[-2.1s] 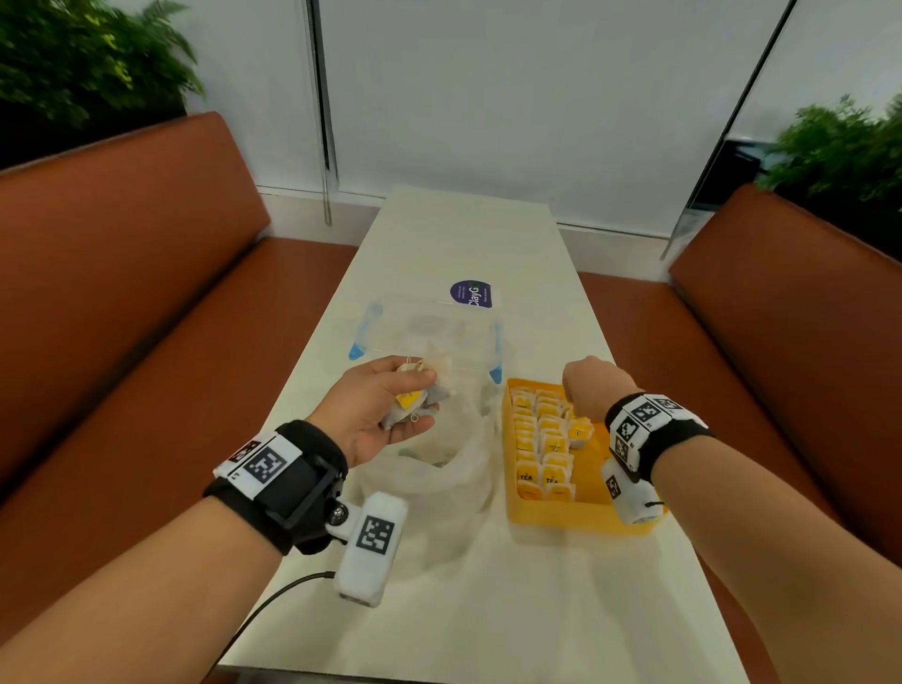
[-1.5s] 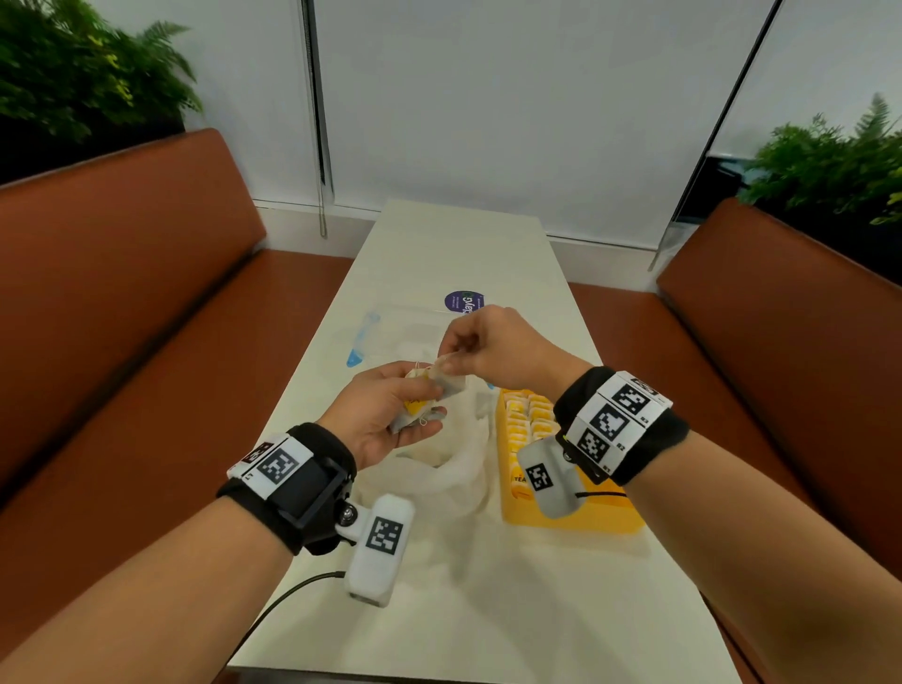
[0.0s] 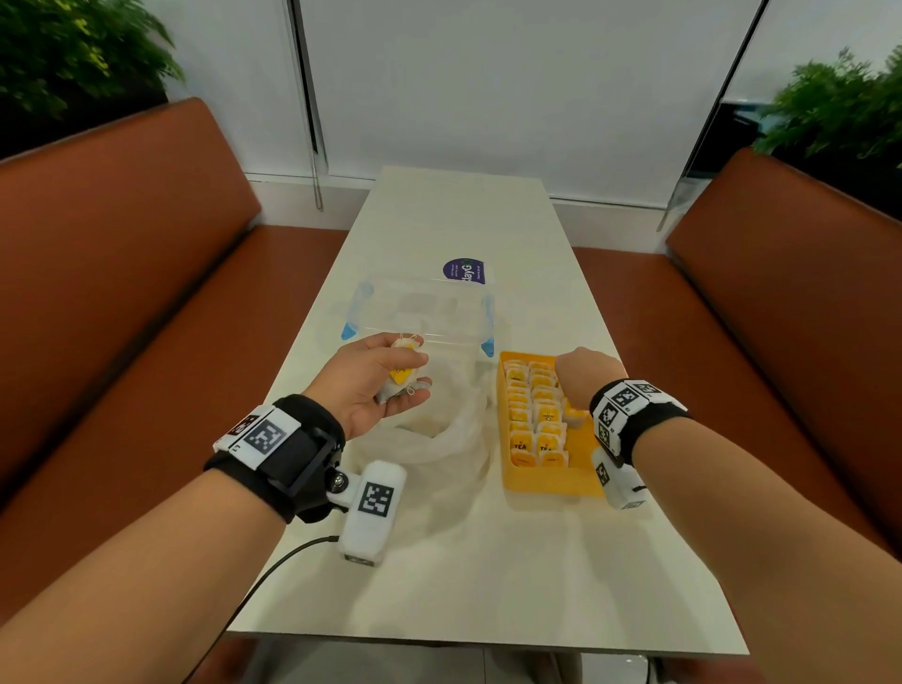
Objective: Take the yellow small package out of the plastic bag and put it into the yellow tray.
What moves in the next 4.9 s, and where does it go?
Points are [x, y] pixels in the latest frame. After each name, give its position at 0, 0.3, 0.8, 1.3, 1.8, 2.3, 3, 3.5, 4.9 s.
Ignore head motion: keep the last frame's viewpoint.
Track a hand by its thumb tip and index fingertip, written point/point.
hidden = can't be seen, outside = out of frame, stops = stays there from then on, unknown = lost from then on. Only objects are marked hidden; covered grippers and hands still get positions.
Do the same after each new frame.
small bunch of yellow tea packets: [402, 371] [399, 375] [394, 368] [392, 359] [399, 364] [399, 365] [393, 358] [396, 353] [410, 366]
yellow tea packet: hidden hidden [404, 355] [496, 354] [581, 417] [572, 424] hidden hidden hidden
yellow tea packet: hidden hidden hidden hidden hidden hidden hidden [411, 340] [578, 428]
left hand: [429, 358]/[426, 341] [425, 348]/[426, 345] [402, 320]/[423, 330] [407, 333]/[407, 331] [417, 337]/[414, 338] [416, 336]/[413, 339] [412, 328]/[415, 326] [402, 321]/[414, 322] [420, 343]/[426, 346]
right hand: [586, 378]/[579, 389] [562, 348]/[554, 354] [401, 375]/[404, 346] [504, 334]/[515, 340] [593, 399]/[589, 401] [585, 402]/[580, 399] [409, 357]/[411, 317] [409, 343]/[417, 325] [589, 414]/[586, 416]

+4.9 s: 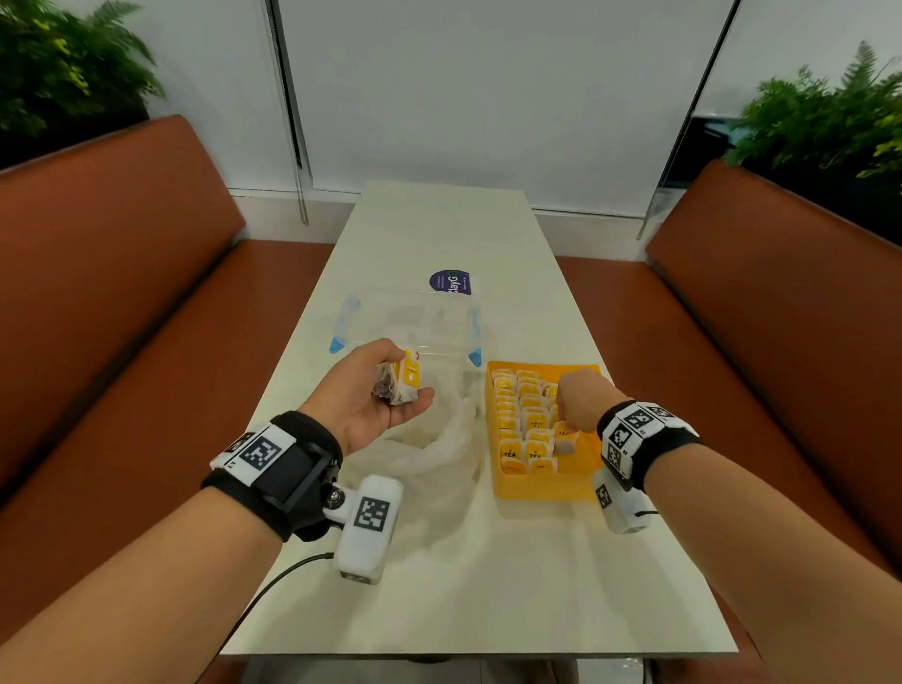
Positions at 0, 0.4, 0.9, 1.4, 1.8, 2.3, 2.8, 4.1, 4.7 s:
yellow tea packet: hidden hidden [408, 365] [429, 365] [517, 378] [571, 446] [568, 442] hidden hidden
right hand: [576, 420]/[573, 422] [535, 389]/[547, 384] [416, 371]/[412, 355] [430, 359]/[425, 312] [515, 365]/[508, 355] [572, 429]/[569, 427] [565, 415]/[565, 404] [594, 426]/[579, 430] [590, 437]/[582, 448]

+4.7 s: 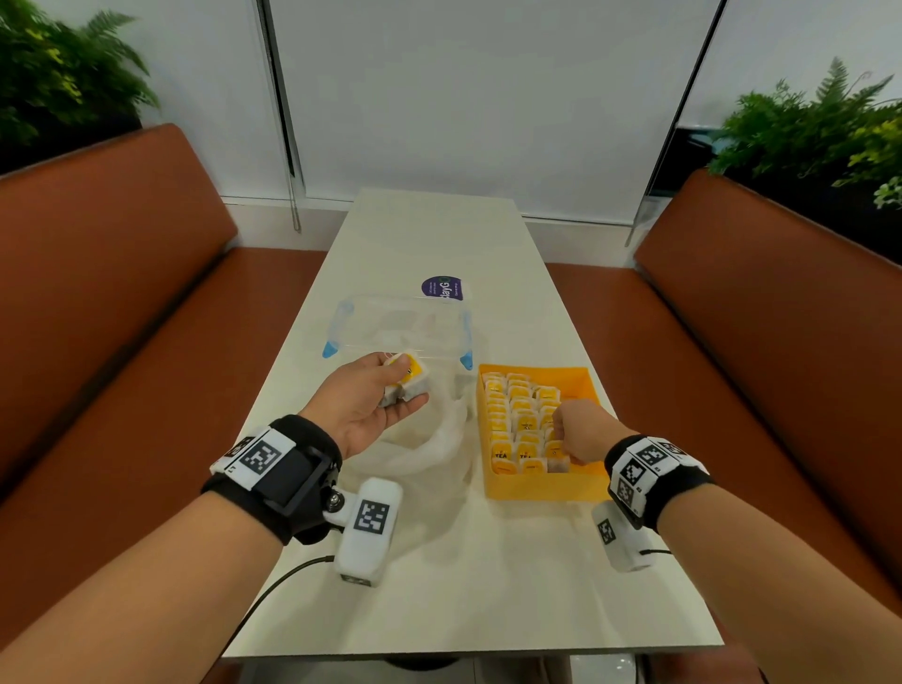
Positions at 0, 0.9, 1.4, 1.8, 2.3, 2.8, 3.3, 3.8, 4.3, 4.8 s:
small bunch of yellow tea packets: [406, 378] [403, 381] [396, 381] [399, 381] [406, 381] [404, 382] [407, 394] [402, 397] [398, 399] [407, 392]
yellow tea packet: hidden [425, 367] [576, 430] [561, 460] [555, 462] [556, 457] [556, 457] [556, 457] [556, 457] hidden
yellow tea packet: hidden hidden hidden hidden hidden hidden [421, 376] [443, 357] [555, 415] [560, 463]
left hand: [409, 360]/[417, 363] [423, 382]/[419, 376] [405, 385]/[415, 369] [410, 382]/[418, 371] [419, 377]/[418, 372] [416, 377]/[414, 375] [432, 401]/[433, 380] [445, 387]/[437, 383] [416, 392]/[420, 379] [410, 397]/[424, 377]
right hand: [579, 437]/[572, 448] [425, 369]/[413, 346] [584, 415]/[568, 414] [581, 454]/[567, 455] [574, 451]/[574, 460] [556, 456]/[571, 442] [419, 380]/[421, 376] [448, 346]/[439, 339] [564, 394]/[554, 397] [572, 460]/[564, 463]

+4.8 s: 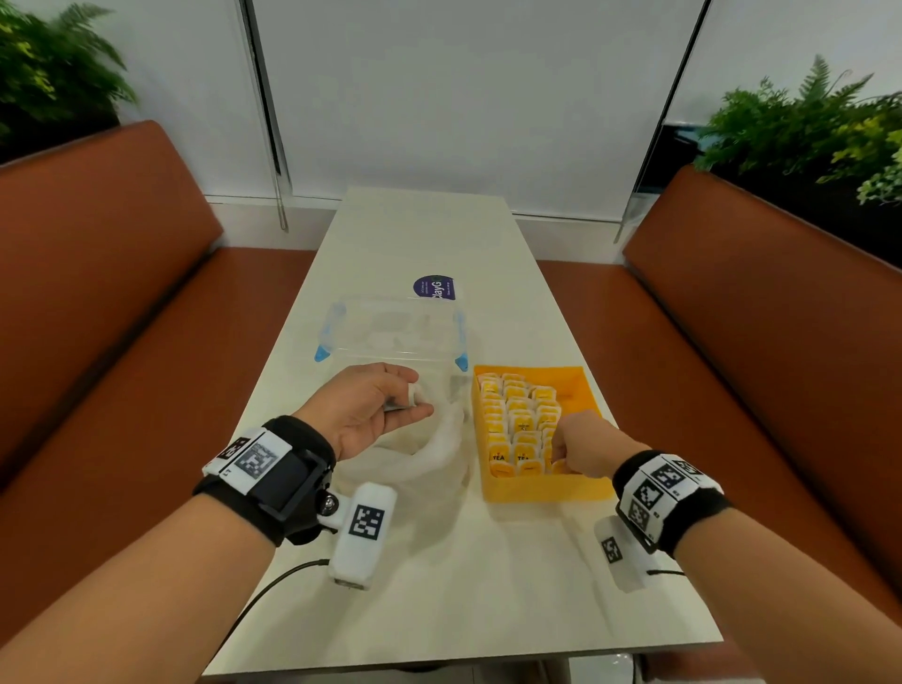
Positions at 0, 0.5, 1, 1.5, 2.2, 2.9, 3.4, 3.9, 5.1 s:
yellow tea packet: hidden hidden [410, 380] [475, 364] [568, 392] stops
yellow tea packet: hidden hidden hidden [420, 392] [417, 389] [427, 379] [430, 374] [431, 364] [469, 355]
left hand: [407, 403]/[421, 381] [407, 401]/[416, 369] [422, 401]/[425, 373] [427, 407]/[430, 389] [420, 399]/[419, 385] [429, 394]/[428, 384] [434, 393]/[432, 376] [425, 391]/[423, 373] [406, 371]/[400, 365]
right hand: [570, 461]/[562, 464] [529, 426]/[541, 425] [415, 377]/[412, 368] [484, 346]/[474, 344] [582, 365]/[576, 368] [580, 364]/[572, 366] [535, 346]/[530, 344] [433, 361]/[438, 363] [479, 350]/[474, 344]

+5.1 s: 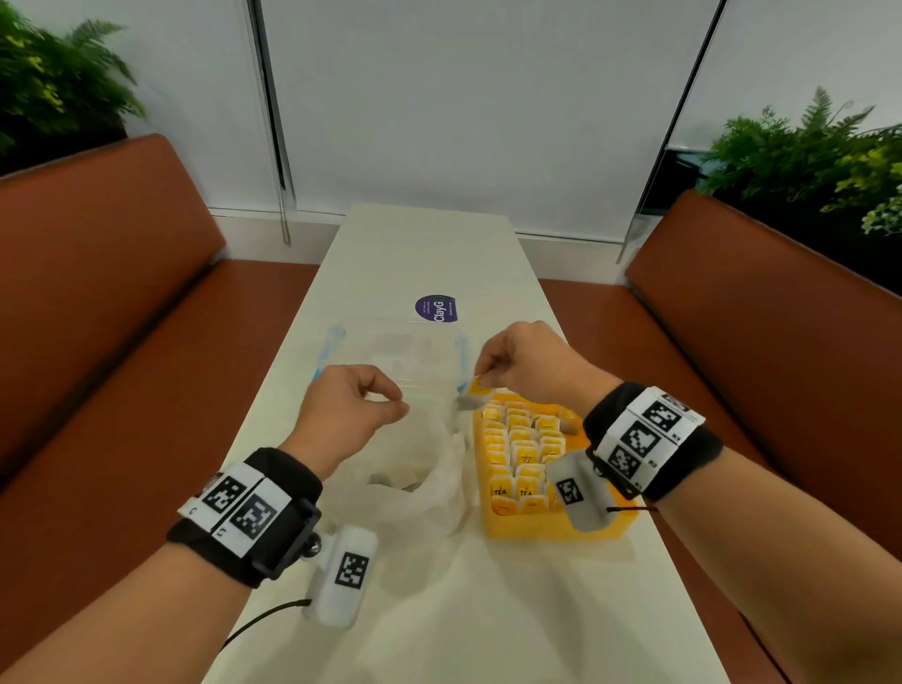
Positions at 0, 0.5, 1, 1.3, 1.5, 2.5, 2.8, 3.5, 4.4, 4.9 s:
translucent plastic bag: [400, 485] [400, 485] [396, 491] [399, 491] [406, 494] [401, 486] [398, 485] [393, 486] [392, 505] [400, 507]
yellow tea packet: [474, 394] [579, 427] [571, 422] stops
large bunch of yellow tea packets: hidden hidden hidden hidden hidden hidden hidden hidden [364, 466] [394, 420]
left hand: [407, 403]/[401, 397] [345, 447]/[357, 420] [356, 453]/[356, 420] [353, 470]/[355, 411] [361, 475]/[361, 406] [362, 509]/[373, 415] [358, 513]/[376, 418] [342, 503]/[357, 415] [338, 493]/[346, 421] [349, 498]/[354, 416]
right hand: [483, 382]/[478, 376] [589, 401]/[582, 401] [584, 395]/[576, 397] [515, 378]/[519, 378] [391, 452]/[385, 446] [354, 514]/[363, 501] [356, 500]/[369, 464] [337, 505]/[351, 473] [364, 477]/[343, 454] [390, 419]/[379, 411]

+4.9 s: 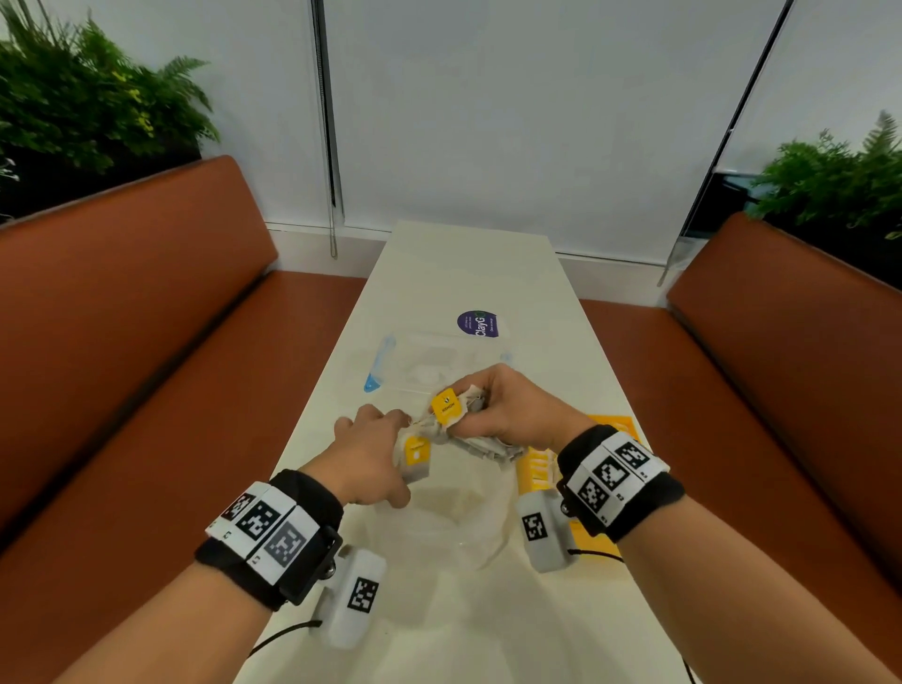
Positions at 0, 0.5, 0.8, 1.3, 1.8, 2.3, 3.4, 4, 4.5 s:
yellow tea packet: hidden hidden hidden hidden hidden [466, 402] [589, 421] [618, 446] [616, 451]
left hand: [404, 498]/[408, 421] [411, 357]/[461, 391] [449, 383]/[464, 400] [452, 388]/[462, 394] [453, 403]/[447, 393] [461, 400]/[449, 389] [459, 398]/[443, 386] [466, 412]/[452, 399] [473, 412]/[459, 398]
right hand: [447, 425]/[437, 417] [436, 417]/[432, 412] [412, 444]/[414, 402] [442, 331]/[416, 363] [469, 330]/[449, 348] [463, 424]/[458, 380] [601, 400]/[580, 395] [639, 428]/[628, 433] [637, 422]/[622, 424]

